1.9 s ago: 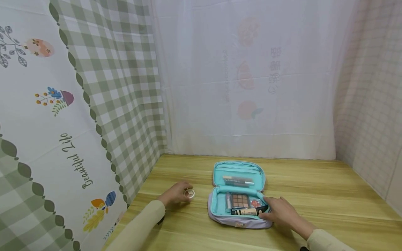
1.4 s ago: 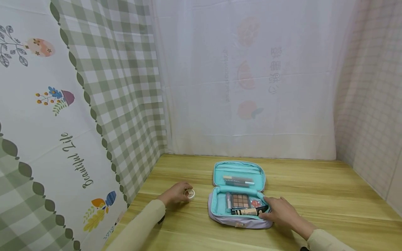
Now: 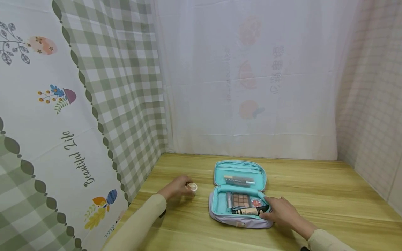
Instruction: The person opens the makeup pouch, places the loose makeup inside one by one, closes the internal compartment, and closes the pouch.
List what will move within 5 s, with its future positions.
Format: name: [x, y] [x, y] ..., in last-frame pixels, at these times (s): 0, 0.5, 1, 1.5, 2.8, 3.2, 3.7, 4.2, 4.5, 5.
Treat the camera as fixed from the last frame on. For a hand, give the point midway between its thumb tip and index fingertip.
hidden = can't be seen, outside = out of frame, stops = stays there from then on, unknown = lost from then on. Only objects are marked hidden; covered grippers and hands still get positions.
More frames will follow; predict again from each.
small round concealer compact: [192, 187] [197, 187] [205, 190] [212, 193] [222, 205] stops
left hand: [197, 190] [203, 191] [211, 194] [219, 196] [227, 208] [226, 209] [225, 211] [225, 213] [225, 212] [222, 208]

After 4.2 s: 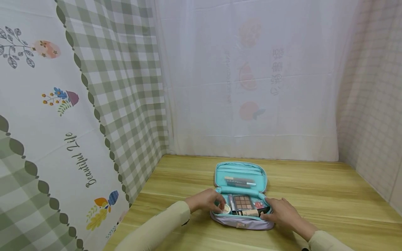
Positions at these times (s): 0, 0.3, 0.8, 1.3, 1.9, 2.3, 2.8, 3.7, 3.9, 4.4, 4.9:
left hand: [226, 214] [225, 213] [223, 209] [218, 199] [213, 187] [214, 181] [217, 174] [225, 174] [223, 174] [222, 168] [222, 166]

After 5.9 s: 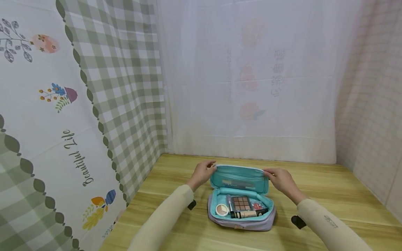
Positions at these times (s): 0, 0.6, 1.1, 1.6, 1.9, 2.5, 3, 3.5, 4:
left hand: [220, 165] [237, 167] [258, 180] [264, 181] [266, 182] [266, 179] [267, 182] [264, 180] [265, 179]

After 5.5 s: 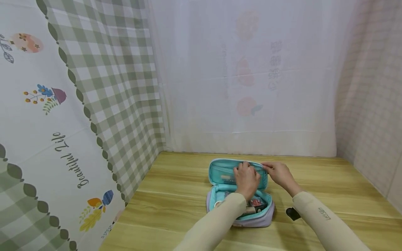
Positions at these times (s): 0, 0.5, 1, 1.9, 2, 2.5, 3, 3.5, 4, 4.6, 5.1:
left hand: [261, 175] [255, 176] [248, 175] [235, 173] [232, 173] [221, 171] [212, 169] [213, 170] [213, 168] [213, 171] [213, 171]

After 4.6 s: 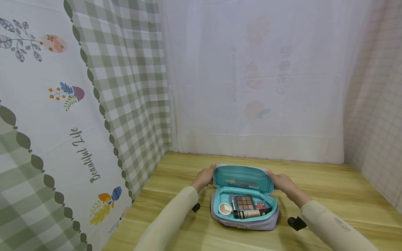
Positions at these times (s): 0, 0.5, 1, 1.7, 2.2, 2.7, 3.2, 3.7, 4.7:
left hand: [219, 173] [219, 173] [219, 174] [219, 184] [219, 192] [220, 204] [228, 200] [233, 201] [235, 203]
right hand: [273, 176] [273, 176] [274, 181] [274, 195] [275, 205] [276, 216] [273, 217] [275, 200] [271, 188]

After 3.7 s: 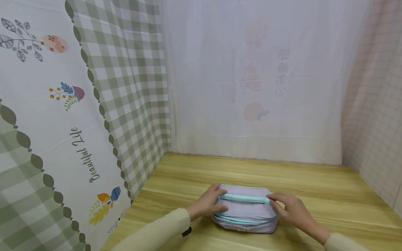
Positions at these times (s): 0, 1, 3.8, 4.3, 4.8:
right hand: [274, 201] [270, 189] [275, 198] [277, 198] [285, 201]

